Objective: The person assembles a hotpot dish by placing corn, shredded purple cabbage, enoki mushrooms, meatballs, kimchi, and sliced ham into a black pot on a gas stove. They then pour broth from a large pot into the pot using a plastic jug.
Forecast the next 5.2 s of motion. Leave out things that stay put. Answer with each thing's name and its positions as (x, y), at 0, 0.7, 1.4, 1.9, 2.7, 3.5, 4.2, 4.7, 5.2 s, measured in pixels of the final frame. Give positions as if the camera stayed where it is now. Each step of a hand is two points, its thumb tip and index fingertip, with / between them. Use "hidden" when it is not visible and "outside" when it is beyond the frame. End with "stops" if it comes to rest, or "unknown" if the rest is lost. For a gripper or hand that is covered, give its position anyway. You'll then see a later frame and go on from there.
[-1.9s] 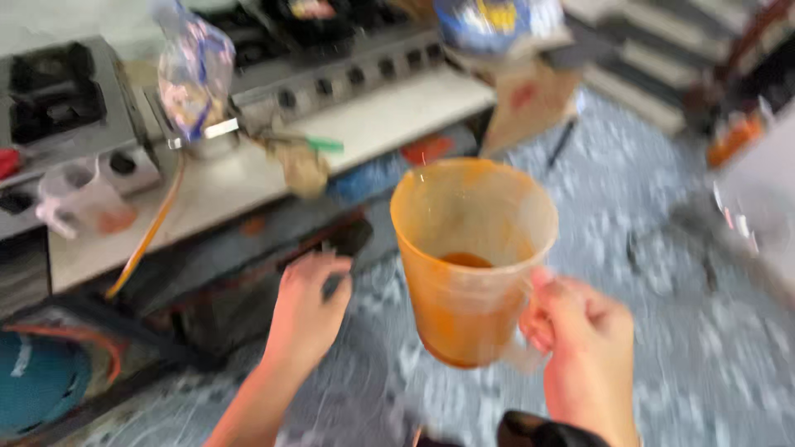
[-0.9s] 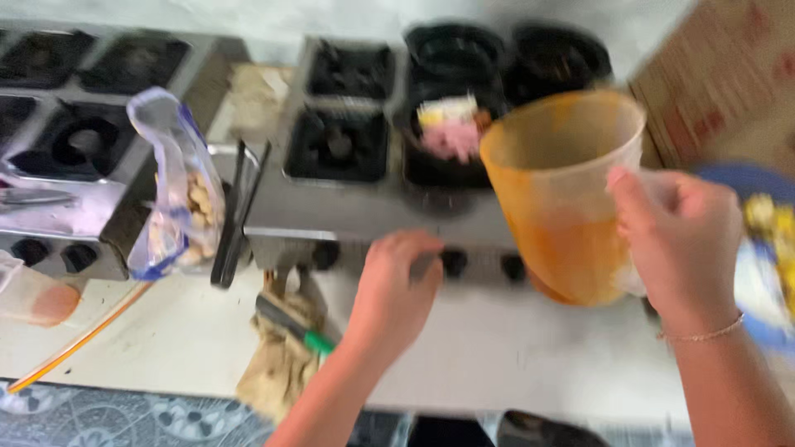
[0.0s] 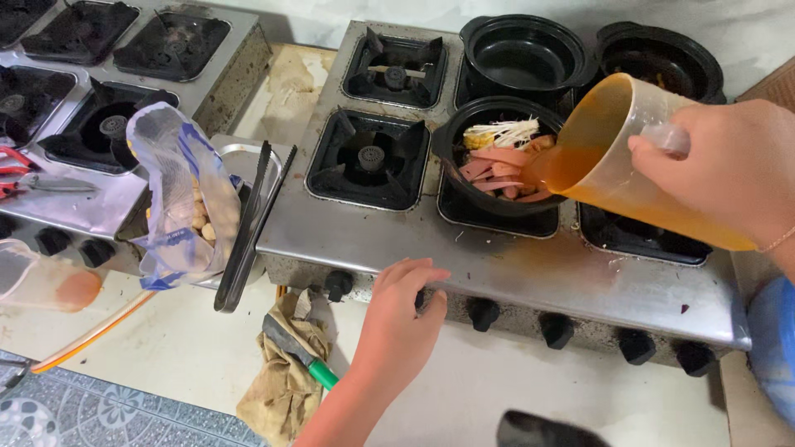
orange-stained translucent plastic jug: (640, 159) (644, 147) (696, 144) (704, 143) (698, 111) (664, 187) (96, 271) outside hidden
left hand: (438, 299)/(441, 277) (437, 294)/(443, 274) (456, 296)/(461, 275) (453, 300)/(457, 282) (444, 300)/(449, 281) (457, 323)/(461, 302) outside outside outside
right hand: (638, 144)/(679, 154) (632, 143)/(674, 154) (616, 150)/(667, 162) (620, 150)/(668, 162) (591, 155)/(636, 166) (749, 144)/(750, 188) (221, 285)/(226, 302) outside unknown

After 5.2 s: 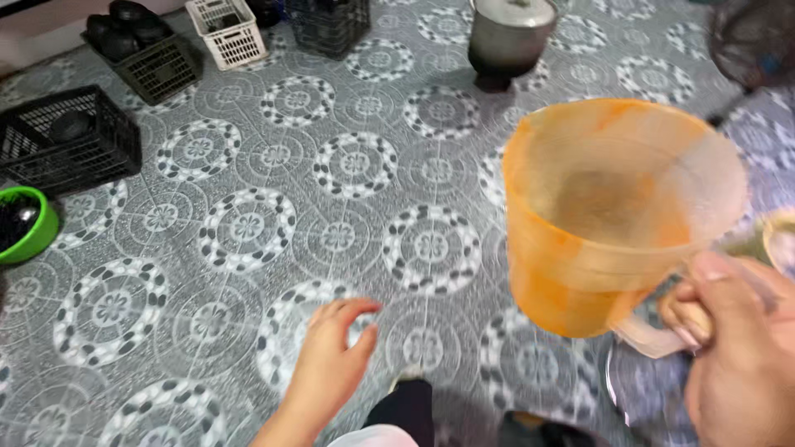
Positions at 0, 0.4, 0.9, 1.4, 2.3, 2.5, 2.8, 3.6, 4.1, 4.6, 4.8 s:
orange-stained translucent plastic jug: (611, 214) (607, 104) outside outside (572, 0) outside outside (507, 59) outside outside outside
large round metal pot lid: (513, 9) (513, 9) (513, 9) (513, 9) (509, 48) (515, 33) outside outside outside (530, 10) (531, 20)
left hand: (371, 331)/(374, 308) (464, 132)/(464, 122) (497, 37)/(495, 32) outside (510, 55)/(510, 57) (512, 46)/(510, 42) outside (430, 11)/(423, 10) outside (514, 45)/(514, 41) (515, 51)/(516, 46)
right hand: (708, 275)/(692, 312) (666, 118)/(658, 127) outside outside outside outside outside (499, 59)/(505, 64) outside outside outside

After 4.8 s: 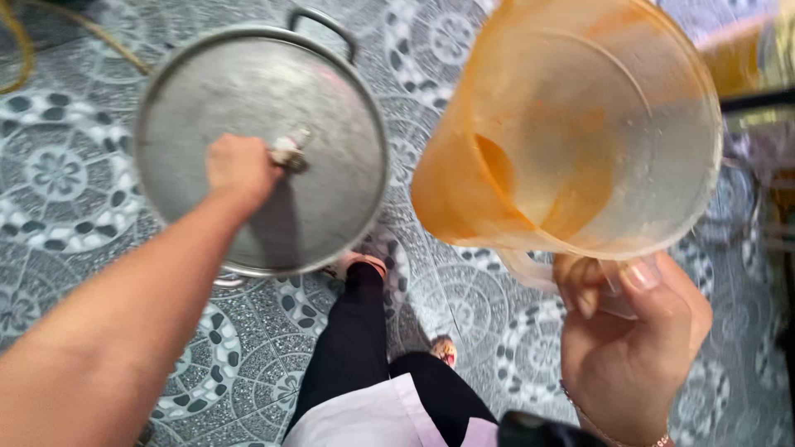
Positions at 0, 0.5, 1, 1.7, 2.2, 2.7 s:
orange-stained translucent plastic jug: (571, 137) (614, 286) outside outside outside outside
large round metal pot lid: (262, 151) (280, 178) (416, 313) hidden hidden hidden
left hand: (281, 171)/(262, 160) (264, 171)/(244, 163) (541, 374)/(555, 344) outside outside outside
right hand: (644, 275)/(590, 294) (653, 404)/(609, 403) outside outside outside outside

